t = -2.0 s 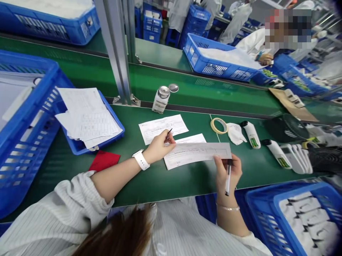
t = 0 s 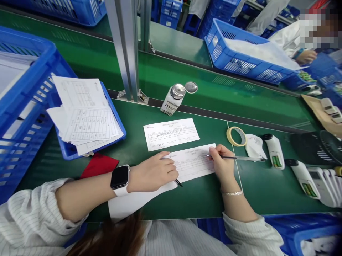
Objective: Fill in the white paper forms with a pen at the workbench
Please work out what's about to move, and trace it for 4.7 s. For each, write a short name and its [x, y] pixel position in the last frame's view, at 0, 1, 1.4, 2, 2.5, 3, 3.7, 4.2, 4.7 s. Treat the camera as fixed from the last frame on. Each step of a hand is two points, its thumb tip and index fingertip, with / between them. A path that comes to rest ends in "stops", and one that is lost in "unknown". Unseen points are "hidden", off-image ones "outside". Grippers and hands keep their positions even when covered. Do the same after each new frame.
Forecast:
clear pen with black grip: [235, 158] [227, 179] [221, 176] [217, 167] [214, 167] [221, 167] [218, 167] stops
left hand: [169, 173]/[170, 178] [168, 174]/[171, 177] [169, 182]/[171, 179] stops
right hand: [209, 147]/[214, 157] [206, 153]/[209, 151] [192, 160]/[194, 167] [186, 157]/[195, 168] stops

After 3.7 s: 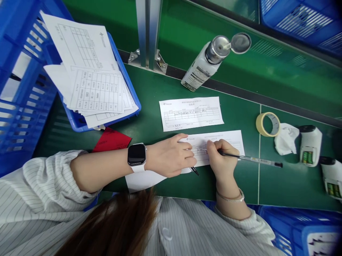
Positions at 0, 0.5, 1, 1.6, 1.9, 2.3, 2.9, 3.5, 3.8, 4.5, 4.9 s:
clear pen with black grip: [247, 158] [243, 158] [244, 158] [245, 159] [252, 159] [247, 158] [246, 157] [245, 157] [255, 160] [249, 157] [247, 157]
right hand: [209, 142]/[215, 155] [207, 142]/[213, 155] [208, 143]/[214, 155] [209, 143]/[215, 155] [212, 142]/[219, 155] [210, 142]/[217, 155] [210, 143]/[215, 155] [210, 143]/[215, 155] [215, 142]/[222, 156] [212, 142]/[218, 155] [211, 142]/[217, 154]

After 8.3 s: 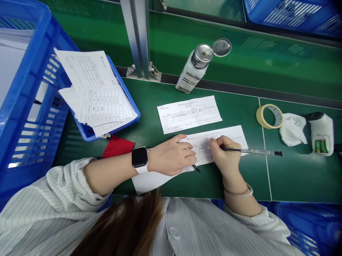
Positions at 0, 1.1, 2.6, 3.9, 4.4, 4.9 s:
clear pen with black grip: [247, 151] [247, 151] [251, 150] [248, 149] [248, 149] [255, 153]
right hand: [212, 140]/[218, 151] [212, 139]/[219, 151] [215, 139]/[222, 150] [213, 140]/[221, 151] [214, 139]/[221, 151] [223, 134]/[219, 141]

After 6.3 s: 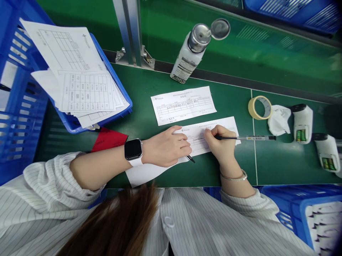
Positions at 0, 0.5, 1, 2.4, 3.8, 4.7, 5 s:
clear pen with black grip: [242, 138] [248, 136] [252, 143] [246, 139] [248, 138] stops
right hand: [207, 131]/[215, 140] [210, 129]/[218, 139] [216, 125]/[216, 133] [211, 130]/[220, 140] stops

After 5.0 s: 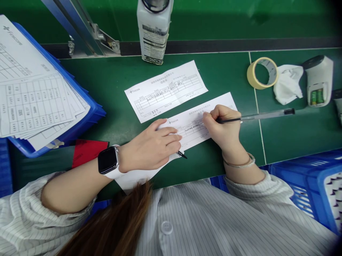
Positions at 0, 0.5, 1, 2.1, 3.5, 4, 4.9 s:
right hand: [205, 114]/[216, 125] [207, 114]/[219, 124] [208, 113]/[221, 123] [206, 114]/[219, 123] [209, 113]/[222, 123] [211, 111]/[223, 122] [211, 111]/[222, 122]

